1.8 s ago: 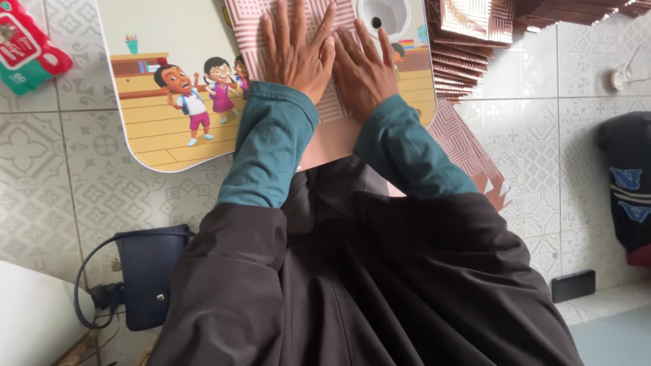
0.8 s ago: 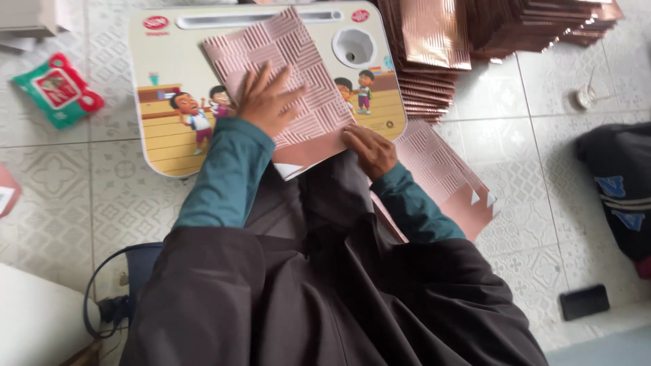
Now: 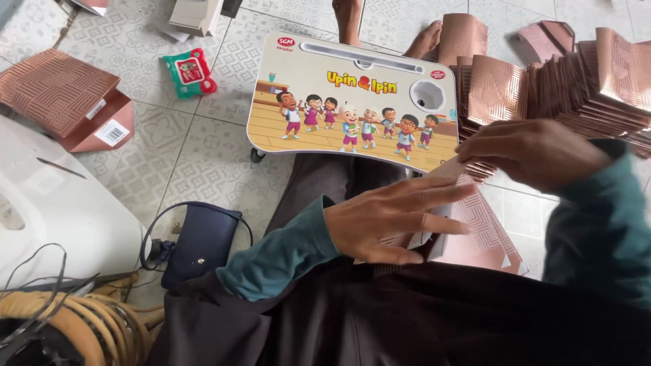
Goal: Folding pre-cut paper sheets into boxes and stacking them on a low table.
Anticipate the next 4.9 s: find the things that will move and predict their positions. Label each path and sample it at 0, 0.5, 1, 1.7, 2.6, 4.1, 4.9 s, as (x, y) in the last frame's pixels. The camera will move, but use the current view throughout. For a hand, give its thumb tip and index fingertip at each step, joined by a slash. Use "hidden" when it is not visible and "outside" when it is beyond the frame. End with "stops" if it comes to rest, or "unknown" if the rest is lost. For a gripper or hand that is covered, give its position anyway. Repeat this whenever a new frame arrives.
rose-gold patterned paper bag: (427, 219) (472, 191) (463, 178) (465, 169) (465, 168) (464, 172) (459, 167)
left hand: (417, 263)/(459, 228) (432, 230)/(444, 196) (442, 223)/(449, 212) (437, 215)/(445, 212) (445, 218)/(443, 221) (454, 208)/(454, 202) (440, 214)/(448, 207)
right hand: (488, 157)/(465, 158) (441, 244)/(472, 181) (488, 254)/(455, 230) (451, 252)/(467, 227) (446, 223)/(449, 227) (469, 213)/(477, 204) (475, 222)/(476, 214)

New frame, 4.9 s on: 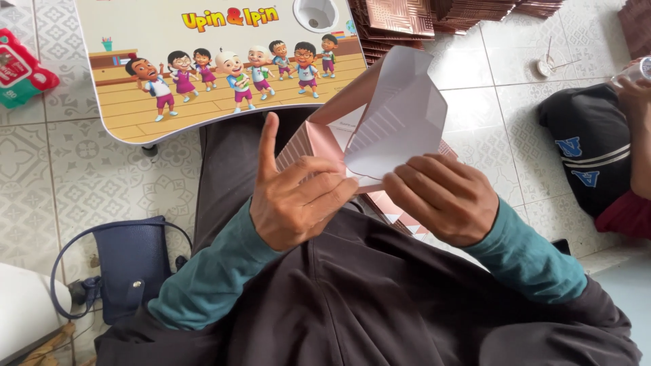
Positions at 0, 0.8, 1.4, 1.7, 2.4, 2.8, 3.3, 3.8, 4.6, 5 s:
rose-gold patterned paper bag: (361, 127) (357, 179) (359, 181) (361, 186) (378, 146) (372, 142) (363, 147) (374, 141) (375, 135) (382, 130)
left hand: (355, 186)/(361, 177) (334, 136)/(336, 139) (333, 141)/(345, 139) (338, 140)/(346, 135) (377, 184)/(368, 184) (372, 187)/(365, 192) (376, 198)/(360, 196) (360, 161)/(362, 165) (366, 186)/(356, 188) (361, 185)/(363, 190)
right hand: (393, 183)/(391, 174) (376, 140)/(377, 111) (369, 135)/(373, 129) (391, 123)/(389, 130) (414, 151)/(438, 91) (407, 215)/(383, 210) (415, 219)/(383, 210) (415, 188)/(384, 145) (386, 205)/(376, 190) (377, 200)/(376, 197)

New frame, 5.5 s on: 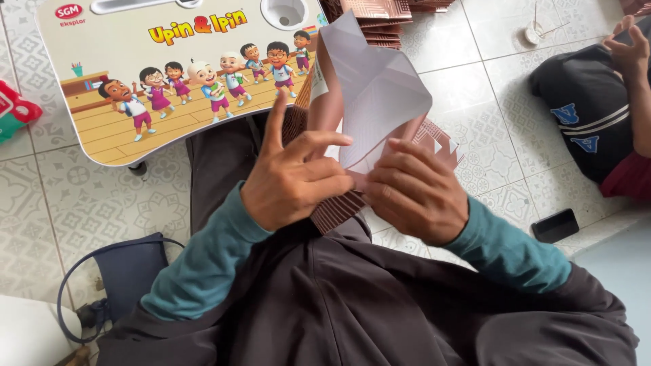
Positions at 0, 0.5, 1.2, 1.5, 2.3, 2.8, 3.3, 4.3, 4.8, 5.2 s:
rose-gold patterned paper bag: (356, 122) (344, 117) (342, 121) (344, 120) (350, 137) (352, 175) (354, 200) (357, 206) (354, 204) (346, 146)
left hand: (345, 174)/(349, 181) (361, 192)/(350, 146) (354, 166)/(350, 158) (348, 163)/(349, 165) (339, 160)/(346, 157) (335, 203)/(340, 205) (329, 173)/(333, 142) (322, 154)/(337, 159) (308, 127)/(321, 111) (370, 241)/(345, 195)
right hand: (367, 197)/(366, 185) (380, 156)/(377, 138) (371, 165)/(371, 160) (366, 167)/(366, 160) (380, 154)/(388, 157) (401, 167)/(386, 116) (358, 163)/(361, 148) (341, 149)/(351, 154) (385, 123)/(385, 129) (394, 92)/(392, 80)

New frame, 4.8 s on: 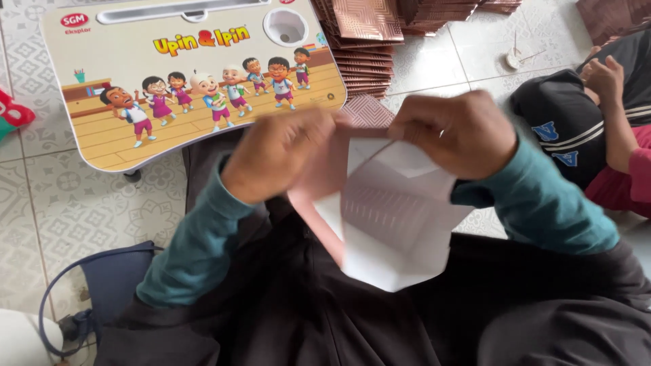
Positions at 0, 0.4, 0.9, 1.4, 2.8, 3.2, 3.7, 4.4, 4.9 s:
rose-gold patterned paper bag: (366, 203) (360, 147) (347, 141) (343, 149) (267, 75) (256, 74) (255, 78) (256, 74) (257, 80)
left hand: (327, 125)/(339, 111) (382, 239)/(360, 193) (356, 195)/(349, 192) (298, 180)/(254, 58) (258, 170)/(229, 94) (224, 118)/(218, 90) (215, 112)/(223, 106) (222, 109)/(220, 103) (227, 105)/(220, 104)
right hand: (398, 127)/(398, 132) (407, 98)/(405, 86) (391, 215)/(377, 157) (427, 157)/(424, 155) (346, 120)/(364, 88) (304, 107)/(298, 79) (301, 105)/(296, 93) (296, 90)/(288, 83) (307, 87)/(297, 82)

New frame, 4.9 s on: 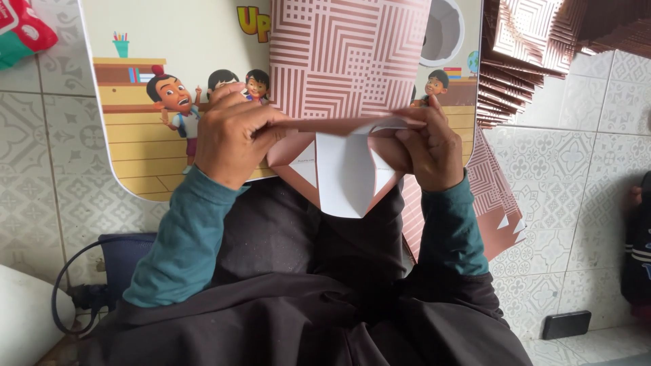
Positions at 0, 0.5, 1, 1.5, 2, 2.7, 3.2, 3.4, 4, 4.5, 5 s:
left hand: (294, 126)/(286, 122) (289, 100)/(273, 117) (296, 114)/(268, 126) (294, 128)/(277, 135) (303, 146)/(289, 109) (331, 165)/(302, 130) (324, 176)/(302, 139) (314, 173)/(300, 143) (327, 170)/(321, 136) (321, 156)/(323, 129) (317, 146)/(317, 123)
right hand: (407, 125)/(396, 113) (410, 116)/(420, 92) (402, 113)/(415, 98) (408, 110)/(416, 102) (384, 138)/(390, 114) (368, 159)/(379, 116) (368, 170)/(379, 126) (369, 166)/(376, 127) (354, 162)/(361, 124) (350, 167)/(337, 133) (381, 114)/(366, 97)

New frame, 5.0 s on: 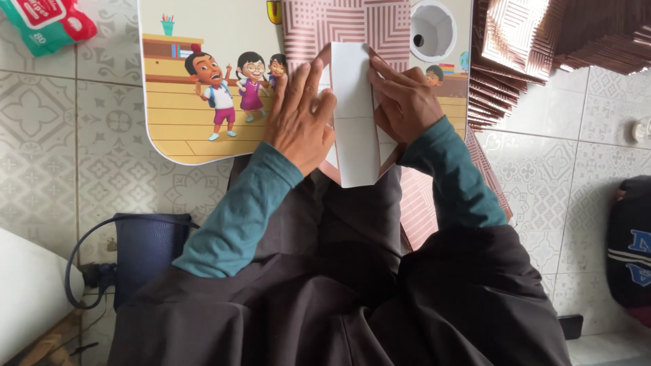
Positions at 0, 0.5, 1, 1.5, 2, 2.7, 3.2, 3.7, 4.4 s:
left hand: (325, 122)/(325, 99) (303, 101)/(306, 58) (309, 90)/(306, 81) (325, 138)/(324, 107) (328, 139)/(322, 105) (316, 154)/(331, 128) (329, 134)/(320, 124) (331, 109)/(342, 104) (322, 114)/(344, 97)
right hand: (384, 92)/(370, 76) (395, 90)/(393, 41) (400, 95)/(395, 83) (394, 109)/(376, 95) (319, 127)/(339, 74) (387, 165)/(397, 135) (386, 129)/(400, 136) (360, 134)/(361, 125) (304, 157)/(301, 135)

